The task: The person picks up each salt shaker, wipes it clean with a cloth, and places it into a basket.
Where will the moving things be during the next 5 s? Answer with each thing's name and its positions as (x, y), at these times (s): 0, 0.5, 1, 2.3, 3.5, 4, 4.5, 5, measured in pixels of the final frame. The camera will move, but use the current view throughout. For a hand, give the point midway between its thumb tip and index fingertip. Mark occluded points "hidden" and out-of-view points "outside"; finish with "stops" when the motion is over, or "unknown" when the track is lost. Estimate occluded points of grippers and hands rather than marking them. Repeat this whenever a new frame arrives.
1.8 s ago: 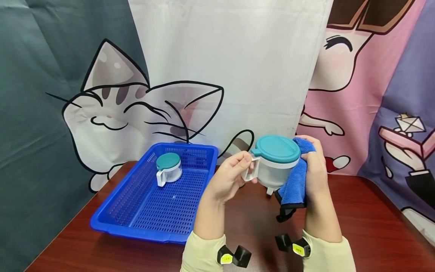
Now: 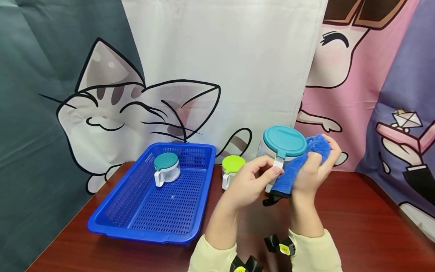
teal-lidded salt shaker: (282, 148) (281, 147) (277, 155) (249, 168) (245, 185) (252, 184) (247, 170) (268, 161)
blue cleaning cloth: (299, 166) (294, 169) (298, 174) (280, 184) hidden hidden hidden (290, 177)
left hand: (280, 174) (270, 166) (253, 165) (219, 153) (235, 152) (230, 157) (215, 157) (239, 153)
right hand: (321, 144) (317, 143) (309, 140) (273, 147) unknown

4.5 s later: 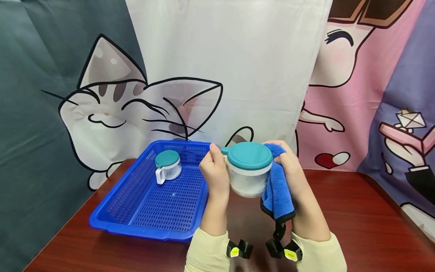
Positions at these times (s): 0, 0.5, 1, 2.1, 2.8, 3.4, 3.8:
teal-lidded salt shaker: (249, 168) (270, 160) (279, 147) (261, 159) (264, 159) (262, 161) (254, 170)
blue cleaning cloth: hidden (292, 177) (292, 169) (305, 161) (293, 167) (288, 172) (272, 175)
left hand: (217, 156) (241, 152) (272, 166) (248, 160) (250, 162) stops

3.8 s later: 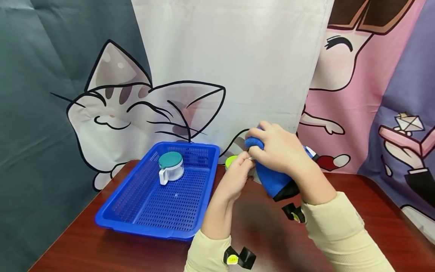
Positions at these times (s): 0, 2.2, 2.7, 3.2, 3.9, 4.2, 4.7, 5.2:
teal-lidded salt shaker: (256, 171) (197, 168) stops
blue cleaning cloth: (273, 175) (359, 182) (361, 182) (364, 183) (360, 184) (359, 184) (332, 178) (304, 179)
green-lidded salt shaker: (277, 181) (277, 181) (277, 181) (277, 181) (280, 177) (279, 177) (272, 162) (274, 154)
left hand: (255, 163) (184, 170) (181, 164) (244, 143) (276, 185) (270, 177) (256, 159) (254, 156)
right hand: (252, 141) (379, 153) unknown

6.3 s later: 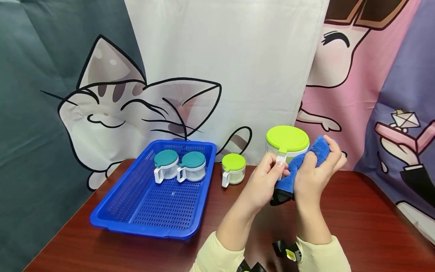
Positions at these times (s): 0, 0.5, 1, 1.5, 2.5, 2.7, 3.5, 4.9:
blue cleaning cloth: (298, 166) (300, 165) (302, 158) (301, 166) (314, 177) (310, 177) (283, 176) (304, 164)
green-lidded salt shaker: (286, 146) (284, 145) (284, 145) (286, 148) (288, 161) (285, 160) (271, 156) (291, 146)
left hand: (284, 166) (285, 165) (284, 164) (275, 163) (260, 162) (258, 160) (247, 149) (285, 170)
right hand: (320, 145) (323, 144) (315, 146) (325, 144) (316, 141) (314, 141) (304, 147) (326, 145)

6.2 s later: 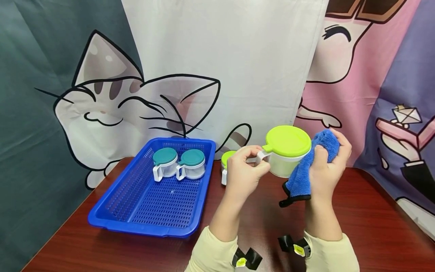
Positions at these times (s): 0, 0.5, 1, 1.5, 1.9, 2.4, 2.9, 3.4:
blue cleaning cloth: (306, 168) (306, 172) (301, 176) (304, 173) (313, 171) (297, 172) (294, 173) (299, 177)
green-lidded salt shaker: (287, 151) (279, 157) (275, 158) (279, 159) (288, 157) (276, 155) (273, 156) (272, 162)
left hand: (265, 161) (257, 154) (251, 152) (255, 155) (265, 149) (251, 143) (248, 145) (247, 143)
right hand: (328, 138) (312, 137) (305, 138) (313, 138) (322, 139) (310, 139) (307, 139) (302, 140)

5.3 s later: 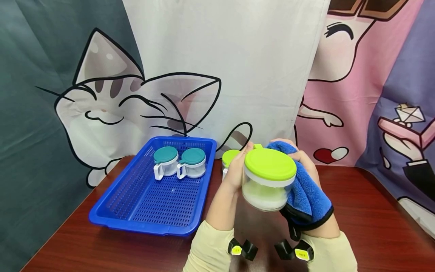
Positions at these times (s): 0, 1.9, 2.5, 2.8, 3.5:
blue cleaning cloth: (306, 194) (310, 195) (274, 180) (286, 179) (303, 174)
green-lidded salt shaker: (268, 178) (272, 177) (260, 157) (271, 154) (288, 154)
left hand: (255, 147) (253, 146) (232, 145) (245, 145) (275, 173)
right hand: (279, 148) (284, 151) (286, 147) (298, 144) (319, 142)

